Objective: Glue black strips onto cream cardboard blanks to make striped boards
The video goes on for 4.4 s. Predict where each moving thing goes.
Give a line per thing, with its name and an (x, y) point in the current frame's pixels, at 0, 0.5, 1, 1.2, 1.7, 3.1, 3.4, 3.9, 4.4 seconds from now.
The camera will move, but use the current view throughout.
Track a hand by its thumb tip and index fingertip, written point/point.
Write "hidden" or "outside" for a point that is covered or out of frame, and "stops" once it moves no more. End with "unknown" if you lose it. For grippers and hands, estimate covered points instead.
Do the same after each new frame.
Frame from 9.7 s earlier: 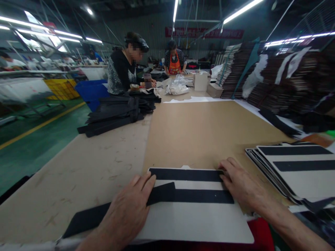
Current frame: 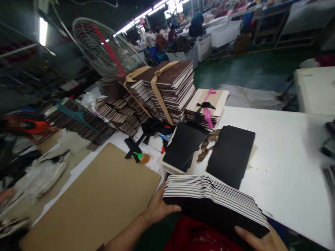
stack of striped boards: (215, 206) (130, 199) (137, 193) (134, 193) (131, 193) hidden hidden hidden hidden
left hand: (178, 209)/(173, 181) (118, 201)/(119, 192) (123, 198)/(118, 193) (127, 199)/(117, 195) (129, 200)/(116, 196) (299, 210)/(281, 198) outside/(317, 188) outside outside
right hand: (236, 224)/(234, 206) (152, 198)/(155, 190) unknown

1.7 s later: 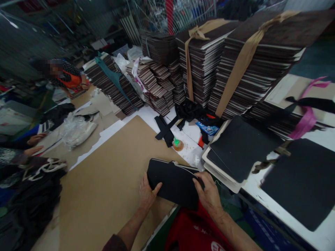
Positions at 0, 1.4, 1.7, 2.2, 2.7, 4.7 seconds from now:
left hand: (159, 182)/(146, 173) outside outside outside outside (201, 216)/(201, 222)

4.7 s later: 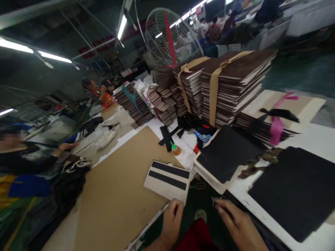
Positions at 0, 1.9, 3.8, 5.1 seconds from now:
stack of striped boards: (167, 181) (162, 184) outside hidden
left hand: (182, 205)/(183, 213) (151, 178)/(151, 177) unknown
right hand: (219, 210)/(215, 203) (176, 187)/(183, 181) outside unknown

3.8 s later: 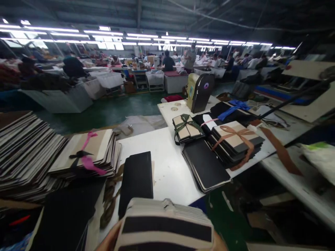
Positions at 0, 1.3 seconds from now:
stack of striped boards: (165, 227) (216, 161)
right hand: outside/(192, 220) (249, 183)/(248, 183)

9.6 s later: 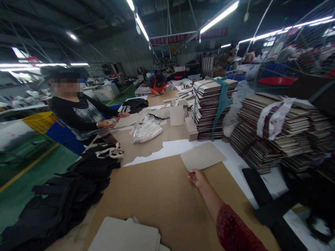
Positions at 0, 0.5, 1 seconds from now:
pile of black-backed cream blanks: (128, 237) (128, 237) outside

